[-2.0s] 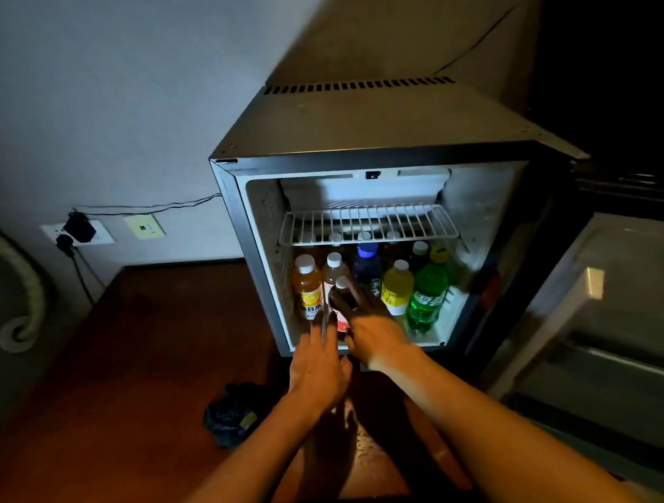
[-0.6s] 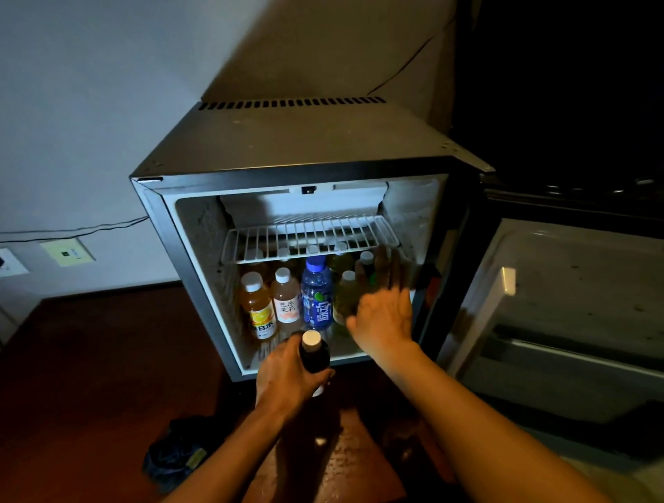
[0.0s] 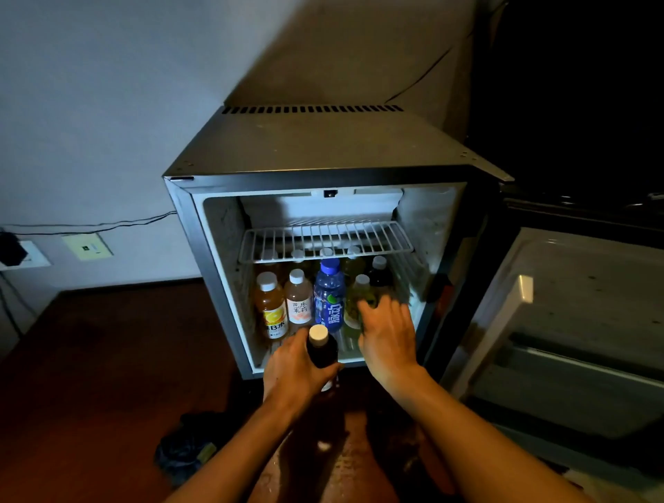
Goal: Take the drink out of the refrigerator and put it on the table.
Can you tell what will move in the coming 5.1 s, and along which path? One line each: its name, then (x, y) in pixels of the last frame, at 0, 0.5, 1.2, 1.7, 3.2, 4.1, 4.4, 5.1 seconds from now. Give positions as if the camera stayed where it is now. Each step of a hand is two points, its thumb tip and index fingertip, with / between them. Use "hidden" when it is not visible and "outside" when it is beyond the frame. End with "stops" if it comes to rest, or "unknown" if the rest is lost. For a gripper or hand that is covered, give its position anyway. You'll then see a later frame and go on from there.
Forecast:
dark red drink bottle with pink label: (323, 358) (240, 367) (79, 397) (69, 389) (62, 400) stops
green Sprite bottle with yellow cap: (326, 335) (246, 391) (63, 397) (86, 380) (114, 373) stops
blue drink bottle: (329, 297) (329, 297) (329, 297) (329, 297) (329, 297) (329, 297) (337, 318) (314, 366)
yellow drink bottle: (357, 303) (357, 303) (357, 303) (357, 303) (357, 303) (357, 303) (360, 331) (353, 356)
left hand: (343, 362)/(319, 335) (264, 367)/(235, 340) (102, 389)/(62, 368) (91, 379)/(49, 370) (289, 375)/(269, 339) (339, 297)/(337, 259) (355, 286)/(347, 268) (338, 320)/(312, 322)
right hand: (372, 344)/(362, 316) (267, 354)/(269, 327) (106, 357)/(87, 327) (81, 344)/(58, 319) (307, 373)/(290, 333) (354, 316)/(356, 288) (359, 303)/(358, 288) (339, 325)/(346, 305)

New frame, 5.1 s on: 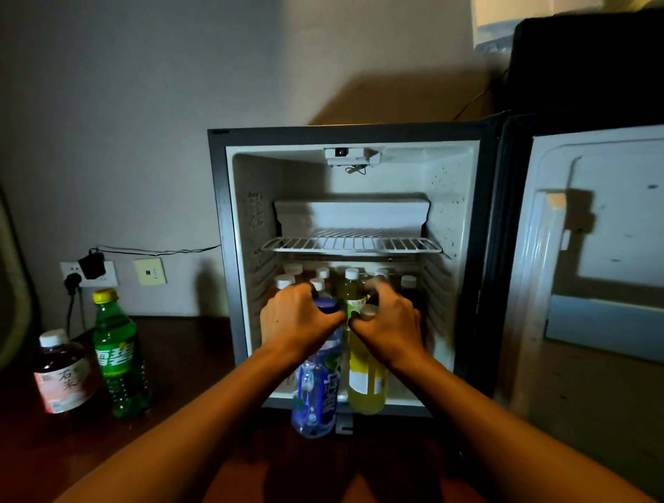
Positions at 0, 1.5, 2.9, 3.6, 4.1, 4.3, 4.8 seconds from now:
blue drink bottle: (317, 373) (41, 427) outside outside stops
yellow drink bottle: (366, 365) (124, 409) (41, 419) (20, 409) stops
left hand: (347, 303)/(319, 306) (60, 341)/(20, 354) (14, 397)/outside outside (77, 404)/(50, 346) (131, 394)/(105, 337) (267, 369)/(252, 317)
right hand: (349, 311)/(359, 290) (97, 360)/(105, 330) (11, 421)/(35, 360) (28, 418)/(22, 353) (100, 411)/(100, 337) (153, 404)/(161, 329) (280, 378)/(282, 320)

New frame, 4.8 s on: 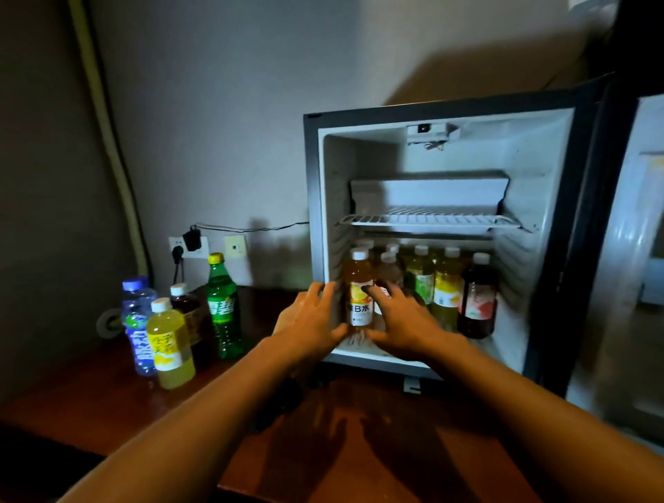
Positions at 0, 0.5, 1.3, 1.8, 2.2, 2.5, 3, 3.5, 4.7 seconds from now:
orange vitamin water bottle: (360, 290) (360, 290) (365, 303) (365, 318) (354, 331) (313, 338) (238, 342) (202, 334) (203, 326)
pale pink drink bottle: (388, 278) (388, 278) (396, 303) (415, 313) (395, 328) (358, 337) (279, 334) (233, 326) (221, 331)
left hand: (350, 322)/(336, 279) (381, 303)/(373, 253) (384, 265)/(380, 246) (397, 270)/(374, 269) (382, 272)/(349, 276) (338, 278)/(308, 284) (259, 279)/(229, 289) (215, 287)/(192, 287) (199, 321)/(204, 274)
right hand: (360, 331)/(362, 283) (385, 295)/(376, 248) (399, 272)/(396, 270) (403, 264)/(407, 261) (379, 278)/(386, 262) (339, 285)/(346, 267) (261, 285)/(271, 269) (220, 284)/(234, 277) (211, 299)/(222, 290)

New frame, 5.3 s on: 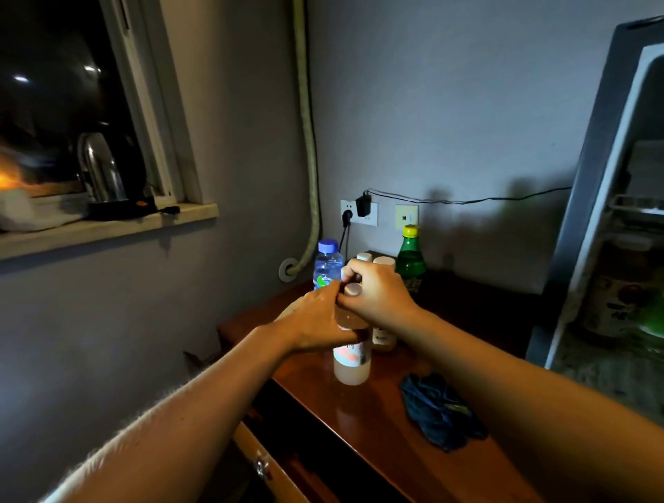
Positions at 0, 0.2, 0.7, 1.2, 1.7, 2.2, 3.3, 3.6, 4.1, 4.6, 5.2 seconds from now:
pale pink drink bottle: (352, 339) (321, 337) (312, 313) (328, 317) stops
left hand: (363, 331)/(353, 290) (339, 333)/(327, 302) (314, 311)/(309, 287) (336, 299)/(323, 265) (434, 317)/(415, 250) (601, 358)/(577, 276) outside outside outside outside outside
right hand: (334, 290)/(343, 285) (312, 295)/(319, 286) (334, 291)/(308, 265) (357, 310)/(351, 258) (450, 329)/(451, 255) (614, 363)/(619, 290) outside outside outside outside outside

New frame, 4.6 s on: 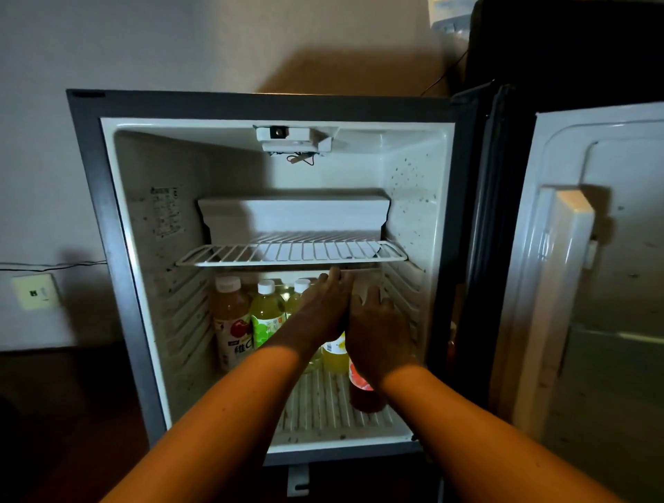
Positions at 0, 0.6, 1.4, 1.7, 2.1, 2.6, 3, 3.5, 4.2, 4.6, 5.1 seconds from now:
yellow drink bottle: (335, 337) (331, 360) (203, 454) (114, 495) outside outside outside outside stops
dark red drink bottle with pink label: (365, 368) (361, 376) (282, 419) (205, 446) (69, 487) outside outside outside outside outside outside
left hand: (343, 305)/(349, 273) (341, 314)/(322, 300) (244, 372)/(211, 364) (141, 403)/(98, 402) outside outside outside outside outside outside (51, 460)/(37, 389)
right hand: (365, 328)/(360, 316) (351, 320)/(349, 302) (222, 381)/(239, 346) (100, 429)/(130, 373) outside outside outside outside outside outside (79, 478)/(68, 393)

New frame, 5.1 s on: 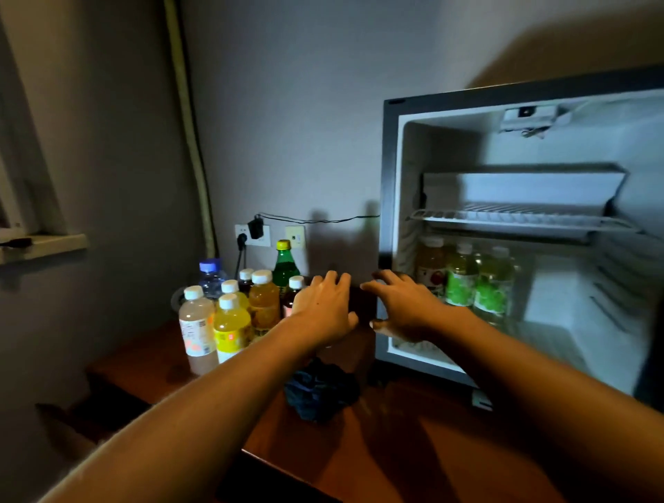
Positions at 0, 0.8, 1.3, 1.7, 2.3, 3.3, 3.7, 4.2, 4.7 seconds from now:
clear drink bottle with green grape label: (461, 280) (461, 280) (461, 280) (471, 289) (466, 307) (388, 334) (318, 334) (269, 327) (274, 334)
clear drink bottle with green grape label: (494, 289) (494, 289) (494, 289) (495, 300) (501, 318) (432, 331) (368, 328) (329, 324) (334, 325)
left hand: (356, 308)/(347, 272) (482, 305)/(474, 252) (484, 287)/(479, 239) (479, 265)/(472, 243) (482, 260)/(468, 265) (414, 273)/(383, 280) (342, 274)/(312, 282) (290, 279)/(267, 277) (288, 295)/(275, 285)
right hand: (367, 323)/(359, 279) (500, 310)/(491, 264) (479, 285)/(488, 240) (496, 285)/(504, 270) (491, 288)/(495, 281) (415, 271)/(423, 270) (345, 274)/(353, 270) (308, 272)/(315, 272) (315, 277)/(327, 281)

